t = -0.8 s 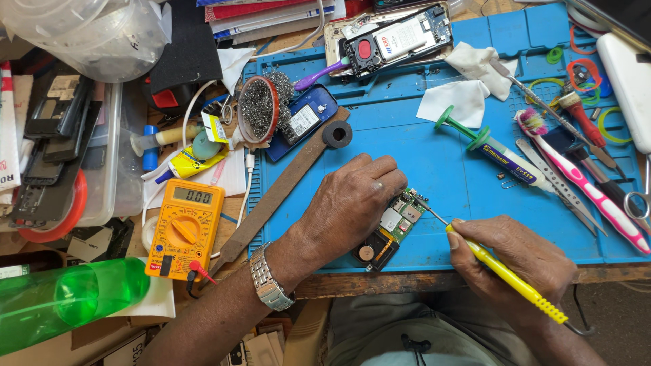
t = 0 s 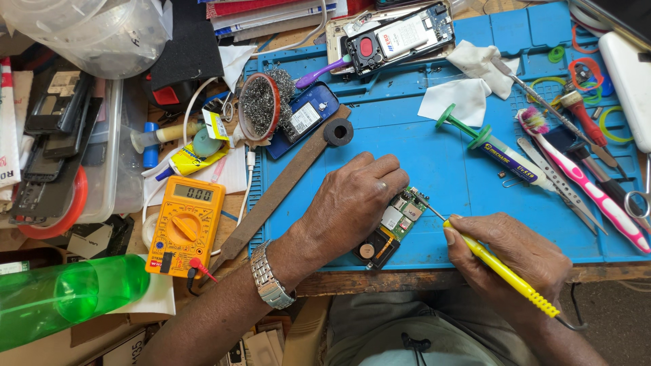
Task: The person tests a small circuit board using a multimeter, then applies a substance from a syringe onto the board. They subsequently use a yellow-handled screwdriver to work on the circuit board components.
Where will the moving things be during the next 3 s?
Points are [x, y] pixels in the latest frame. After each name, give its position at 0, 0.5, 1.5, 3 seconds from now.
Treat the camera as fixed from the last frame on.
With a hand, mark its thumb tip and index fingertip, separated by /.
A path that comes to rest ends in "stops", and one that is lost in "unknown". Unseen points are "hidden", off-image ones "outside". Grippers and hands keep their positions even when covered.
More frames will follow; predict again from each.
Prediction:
yellow-handled soldering iron: [495, 264] [505, 266] [418, 259] [464, 308]
small phone circuit board: [392, 228] [392, 228] [395, 234] [420, 236]
left hand: [390, 194]/[398, 186] [387, 193]/[400, 187] [391, 177]/[386, 169] [364, 254]/[367, 252]
right hand: [447, 229]/[456, 220] [454, 228]/[465, 219] [379, 275]/[394, 239] [426, 297]/[427, 286]

